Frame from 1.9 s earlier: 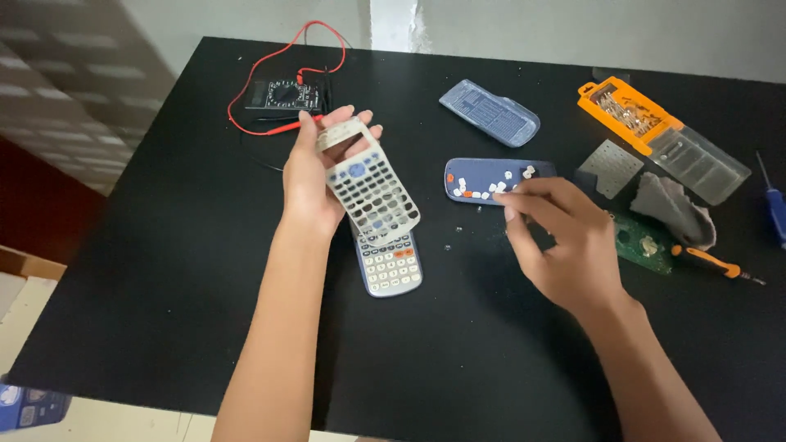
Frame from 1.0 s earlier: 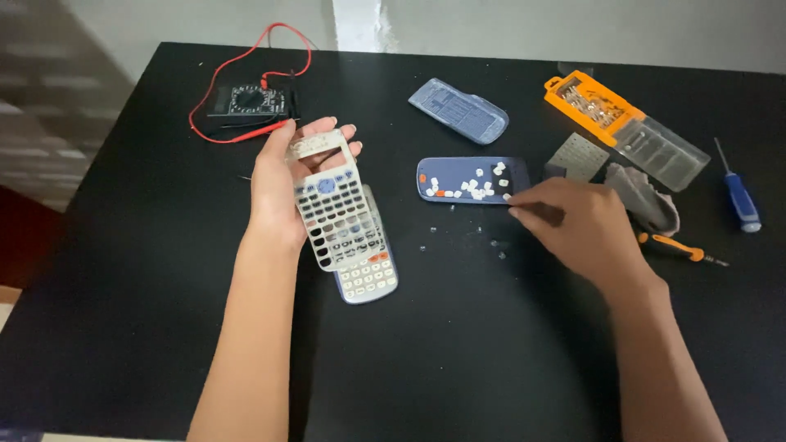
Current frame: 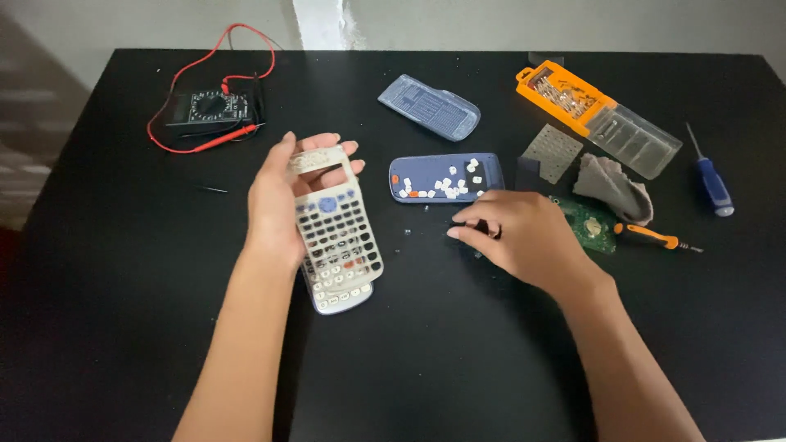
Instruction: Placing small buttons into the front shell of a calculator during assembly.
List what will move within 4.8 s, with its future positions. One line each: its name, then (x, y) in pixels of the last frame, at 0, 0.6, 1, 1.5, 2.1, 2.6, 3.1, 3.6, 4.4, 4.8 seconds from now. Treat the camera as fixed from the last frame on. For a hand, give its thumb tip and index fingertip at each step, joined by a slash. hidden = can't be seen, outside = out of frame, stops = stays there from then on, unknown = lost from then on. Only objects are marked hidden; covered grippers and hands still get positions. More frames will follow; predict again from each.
white calculator front shell: (334, 221) (361, 227) (377, 237) (388, 240) (390, 242) (379, 235) (379, 232) (378, 235) (363, 229) (348, 218)
small dark calculator button: (452, 227) (453, 209) (437, 225) (424, 243) (420, 248) (425, 237) (422, 241) (421, 235) (385, 233) (368, 221)
left hand: (291, 139)/(334, 137) (312, 138)/(361, 140) (333, 144)/(386, 149) (347, 153)/(396, 156) (350, 153)/(400, 156) (334, 147)/(386, 148) (332, 137)/(388, 134) (331, 141)/(393, 143) (310, 136)/(373, 138) (288, 131)/(348, 128)
right hand: (459, 231)/(458, 224) (460, 217)/(457, 198) (443, 230)/(437, 217) (438, 245)/(425, 238) (430, 253)/(415, 245) (430, 240)/(420, 237) (429, 249)/(416, 235) (432, 238)/(415, 225) (425, 243)/(402, 238) (407, 243)/(392, 245)

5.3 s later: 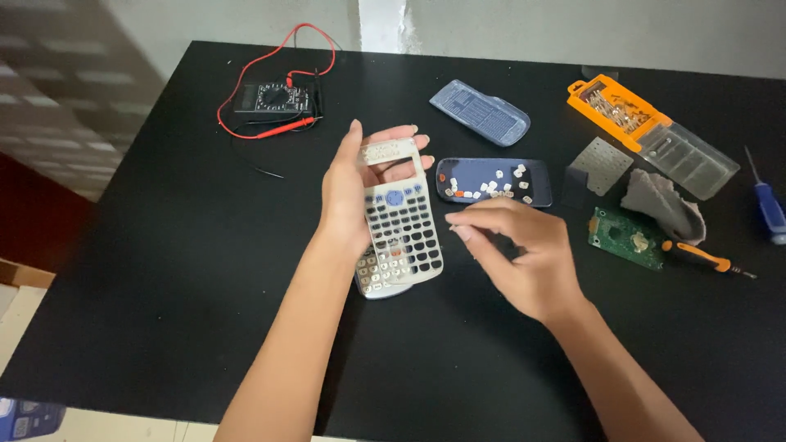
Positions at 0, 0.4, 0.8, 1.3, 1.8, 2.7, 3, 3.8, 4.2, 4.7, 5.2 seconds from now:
white calculator front shell: (400, 212) (423, 230) (425, 231) (406, 219) (359, 199) (365, 202) (366, 202) (430, 236) (431, 236) (437, 238) (428, 231)
small dark calculator button: (452, 227) (455, 234) (445, 242) hidden hidden hidden hidden hidden hidden hidden hidden
small dark calculator button: hidden hidden hidden hidden (453, 233) (453, 233) (453, 233) (473, 239) (467, 239) (449, 250) (439, 243)
left hand: (355, 124)/(410, 129) (388, 137)/(445, 147) (387, 143)/(444, 150) (367, 137)/(420, 139) (305, 126)/(359, 120) (314, 128)/(364, 127) (314, 129)/(365, 126) (393, 146)/(449, 156) (395, 147)/(451, 156) (400, 149)/(457, 159) (393, 150)/(442, 155)
right hand: (464, 226)/(449, 221) (465, 231)/(455, 224) (461, 245)/(450, 245) (473, 244)/(450, 226) (554, 226)/(546, 211) (501, 219)/(498, 214) (470, 229)/(465, 225) (481, 243)/(469, 232) (483, 241)/(469, 230) (463, 252)/(453, 251) (466, 260)/(443, 244)

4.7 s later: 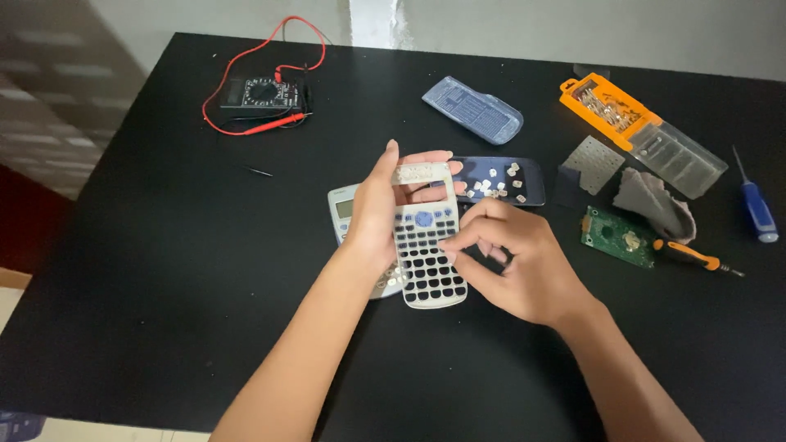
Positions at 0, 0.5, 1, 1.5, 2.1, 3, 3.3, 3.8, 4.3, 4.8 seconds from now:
white calculator front shell: (429, 236) (419, 229) (401, 216) (395, 214) (354, 194) (360, 197) (357, 196) (375, 203) (397, 215) (405, 222)
small dark calculator button: (441, 248) (430, 240) (414, 228) hidden hidden hidden hidden hidden hidden hidden
small dark calculator button: (505, 245) (505, 245) (505, 245) (505, 245) (505, 245) (493, 212) (487, 210) (477, 222) (471, 222) (478, 235)
left hand: (390, 145)/(448, 155) (383, 146)/(433, 151) (360, 132)/(413, 136) (359, 127)/(411, 136) (298, 121)/(348, 113) (304, 122)/(356, 117) (299, 120)/(352, 117) (321, 124)/(375, 123) (348, 132)/(403, 133) (360, 136)/(415, 141)
right hand: (455, 249)/(444, 249) (458, 258)/(435, 242) (444, 255)/(421, 230) (467, 235)/(434, 211) (505, 222)/(502, 211) (499, 220)/(493, 201) (489, 227)/(486, 202) (476, 234)/(479, 212) (467, 231)/(467, 209) (474, 243)/(477, 216)

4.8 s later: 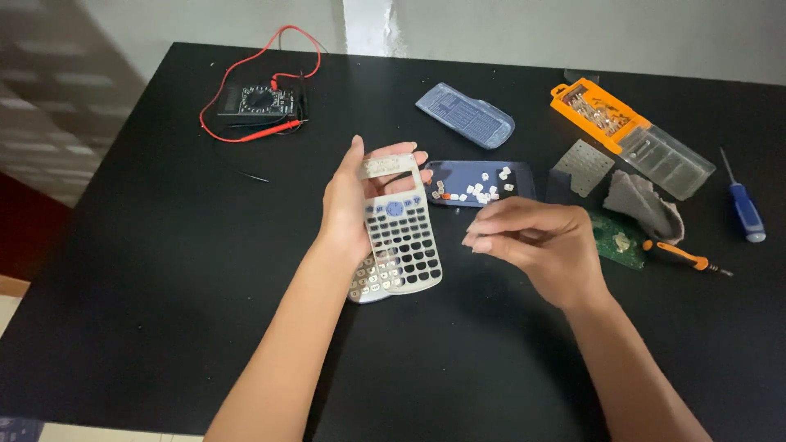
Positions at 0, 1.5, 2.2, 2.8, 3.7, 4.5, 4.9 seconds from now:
white calculator front shell: (400, 225) (418, 236) (431, 250) (426, 246) (394, 223) (413, 236) (414, 239)
small dark calculator button: (472, 237) (457, 240) (437, 262) (429, 257) hidden hidden hidden
small dark calculator button: (508, 255) (508, 255) (508, 255) (508, 255) (508, 255) (495, 237) (496, 206)
left hand: (355, 141)/(410, 146) (379, 150)/(434, 157) (397, 160)/(451, 173) (398, 161)/(445, 171) (356, 138)/(409, 145) (375, 149)/(429, 157) (377, 151)/(431, 162)
right hand: (468, 244)/(470, 219) (466, 246)/(451, 235) (453, 265)/(439, 265) (449, 272)/(434, 260) (525, 257)/(518, 249) (502, 248)/(489, 232) (503, 210)/(492, 204)

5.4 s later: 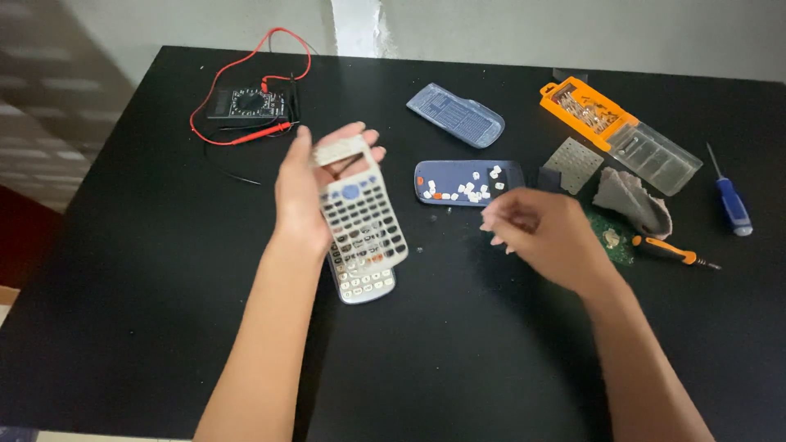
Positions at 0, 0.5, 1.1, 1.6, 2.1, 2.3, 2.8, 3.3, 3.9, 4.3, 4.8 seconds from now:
white calculator front shell: (359, 205) (352, 202) (372, 211) (393, 227) (416, 240) (417, 237) (412, 233) (413, 231) (338, 195) (338, 194) (368, 207)
small dark calculator button: (485, 217) (465, 228) (441, 239) (456, 215) (417, 246) (409, 247) (409, 244) hidden hidden hidden hidden
left hand: (303, 131)/(356, 127) (295, 133)/(344, 125) (318, 132)/(371, 132) (348, 144)/(402, 148) (372, 152)/(430, 162) (367, 153)/(424, 159) (362, 150)/(418, 155) (361, 150)/(417, 152) (270, 136)/(320, 121) (265, 137)/(317, 122) (308, 136)/(359, 128)
right hand: (491, 227)/(485, 214) (450, 226)/(443, 210) (449, 241)/(443, 236) (459, 223)/(446, 212) (424, 247)/(415, 240) (416, 246)/(413, 241) (416, 241)/(414, 236) (424, 240)/(448, 192) (461, 216)/(457, 209) (446, 212)/(449, 211) (460, 213)/(455, 210)

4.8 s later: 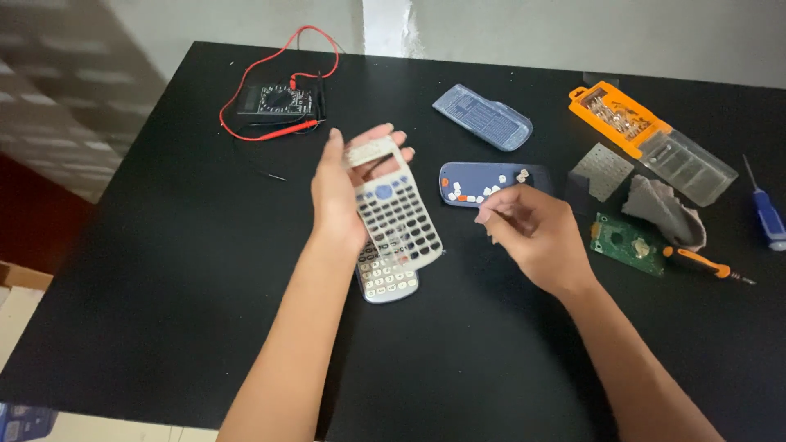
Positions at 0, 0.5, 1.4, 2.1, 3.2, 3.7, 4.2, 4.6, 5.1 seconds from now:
white calculator front shell: (392, 205) (435, 235) (450, 245) (446, 243) (450, 247) (452, 250) (447, 249) (369, 197) (382, 202)
small dark calculator button: (480, 212) (483, 229) (451, 257) (460, 244) (452, 255) (436, 262) (430, 262) hidden hidden
left hand: (337, 133)/(387, 127) (390, 149)/(444, 155) (409, 156)/(465, 164) (406, 157)/(462, 164) (413, 159)/(467, 167) (416, 161)/(471, 170) (417, 161)/(466, 172) (311, 127)/(364, 119) (326, 128)/(378, 124)
right hand: (485, 215)/(481, 212) (488, 238)/(480, 221) (460, 260)/(450, 257) (473, 254)/(459, 243) (468, 259)/(447, 250) (450, 264)/(442, 266) (454, 275)/(436, 267) (480, 240)/(474, 234) (461, 250)/(452, 247)

